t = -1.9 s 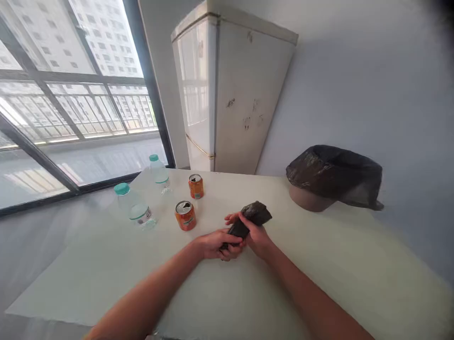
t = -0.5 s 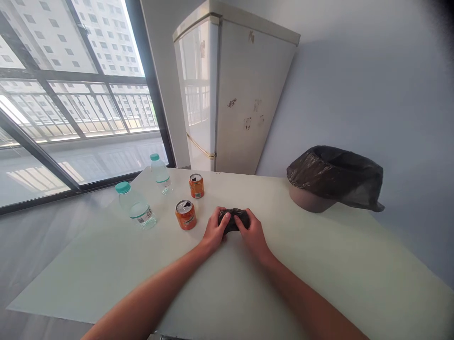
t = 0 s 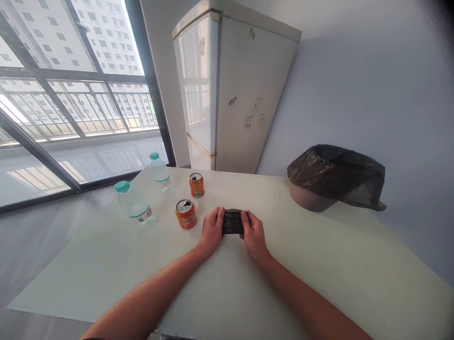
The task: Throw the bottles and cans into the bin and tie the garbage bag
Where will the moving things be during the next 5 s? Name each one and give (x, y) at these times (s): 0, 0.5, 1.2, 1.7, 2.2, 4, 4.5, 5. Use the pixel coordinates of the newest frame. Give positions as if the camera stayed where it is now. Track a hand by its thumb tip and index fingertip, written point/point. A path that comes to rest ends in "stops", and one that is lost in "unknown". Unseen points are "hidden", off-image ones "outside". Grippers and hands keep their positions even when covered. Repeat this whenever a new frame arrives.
folded black garbage bags: (233, 222) (232, 222) (231, 223) (232, 226) (232, 223) (314, 237) (317, 233) (317, 233)
left hand: (224, 208)/(223, 222) (227, 210)/(228, 215) (225, 208)/(222, 221) (229, 213)/(226, 224) (225, 209)/(221, 222) (236, 238)/(218, 237) (242, 227)/(229, 232) (237, 234)/(221, 238)
right hand: (242, 211)/(238, 220) (242, 212)/(240, 220) (240, 212)/(238, 223) (233, 216)/(233, 222) (241, 213)/(242, 225) (298, 216)/(306, 219) (201, 227)/(199, 212) (196, 204)/(197, 190)

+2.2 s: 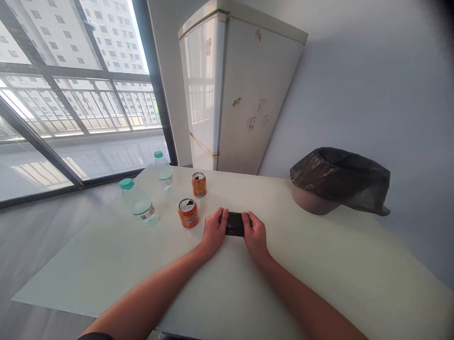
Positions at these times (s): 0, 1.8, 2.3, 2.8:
folded black garbage bags: (235, 224) (317, 240) (320, 236) (320, 236)
left hand: (227, 210)/(223, 222) (239, 239)/(220, 237) (244, 228)/(231, 233) (239, 234)/(223, 238)
right hand: (244, 214)/(244, 226) (300, 219)/(308, 222) (204, 227)/(201, 211) (199, 204)/(201, 189)

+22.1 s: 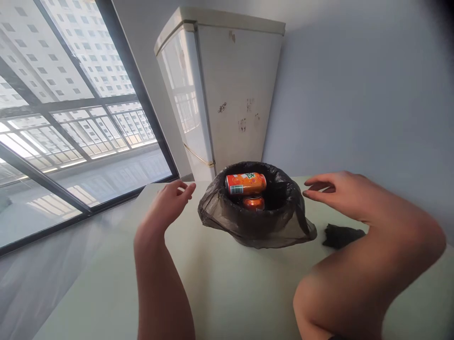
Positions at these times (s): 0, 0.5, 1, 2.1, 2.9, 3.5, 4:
black bin liner: (255, 210) (259, 207) (260, 203) (251, 182) (244, 192) (245, 187) (247, 183)
left hand: (197, 188)/(192, 197) (217, 209)/(214, 220) (221, 197)/(214, 192) (158, 169)/(145, 175) (166, 193)/(168, 191) (196, 192)/(198, 178) (182, 164)/(185, 178)
right hand: (304, 190)/(305, 187) (304, 187)/(304, 190) (308, 171)/(310, 171) (346, 146)/(353, 134) (308, 186)/(303, 175) (299, 176)/(291, 179) (338, 169)/(318, 179)

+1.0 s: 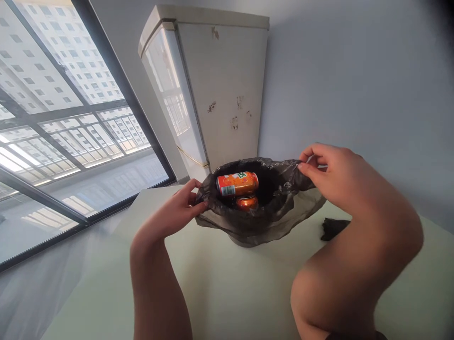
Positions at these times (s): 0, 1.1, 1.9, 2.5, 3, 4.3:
black bin liner: (254, 204) (241, 184) (238, 193) (236, 190) (235, 186) (232, 190)
left hand: (211, 202)/(205, 197) (141, 177)/(127, 185) (156, 200)/(159, 198) (183, 199)/(185, 184) (159, 172)/(168, 186) (226, 188)/(230, 185)
right hand: (300, 168)/(301, 168) (335, 141)/(341, 128) (301, 183)/(296, 172) (287, 177)/(281, 179) (323, 169)/(305, 179) (220, 180)/(224, 175)

